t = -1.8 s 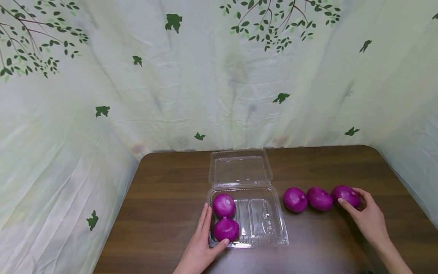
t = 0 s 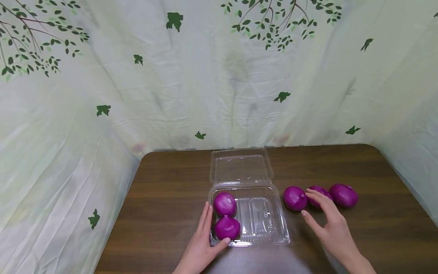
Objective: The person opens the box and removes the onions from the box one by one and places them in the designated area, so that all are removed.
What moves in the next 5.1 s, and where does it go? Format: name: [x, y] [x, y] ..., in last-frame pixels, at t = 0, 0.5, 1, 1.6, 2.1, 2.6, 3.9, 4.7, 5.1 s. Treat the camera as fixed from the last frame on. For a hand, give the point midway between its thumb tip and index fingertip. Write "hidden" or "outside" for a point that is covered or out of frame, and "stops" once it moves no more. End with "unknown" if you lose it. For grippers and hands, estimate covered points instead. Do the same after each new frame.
purple onion: [227, 228] [227, 228] [227, 228] [227, 228] [227, 228] [225, 229] [241, 221] [273, 221] [292, 221]
right hand: [298, 204] [272, 213] [248, 222] [229, 222] [221, 223] [216, 225] [233, 220] [263, 220] [283, 218]

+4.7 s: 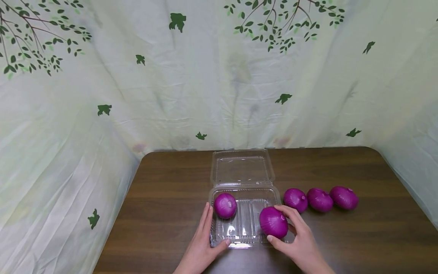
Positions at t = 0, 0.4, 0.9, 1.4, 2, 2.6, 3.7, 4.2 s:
purple onion: [274, 222] [293, 222] [308, 225] stops
right hand: [264, 221] [284, 219] [297, 221] [296, 222] [297, 223] [290, 216] [237, 216] [224, 210]

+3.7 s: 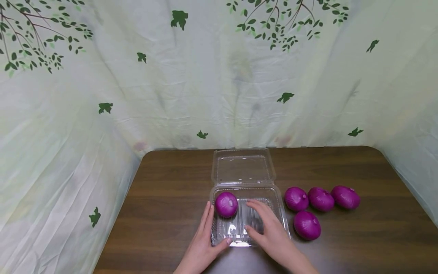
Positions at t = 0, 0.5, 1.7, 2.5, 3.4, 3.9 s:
purple onion: [227, 205] [227, 205] [227, 209] [235, 208] [247, 212] [259, 213]
right hand: [239, 215] [225, 209] [217, 207] [224, 208] [239, 213] [251, 212]

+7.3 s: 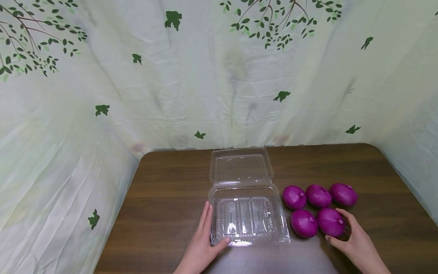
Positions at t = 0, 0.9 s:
right hand: [324, 222] [315, 211]

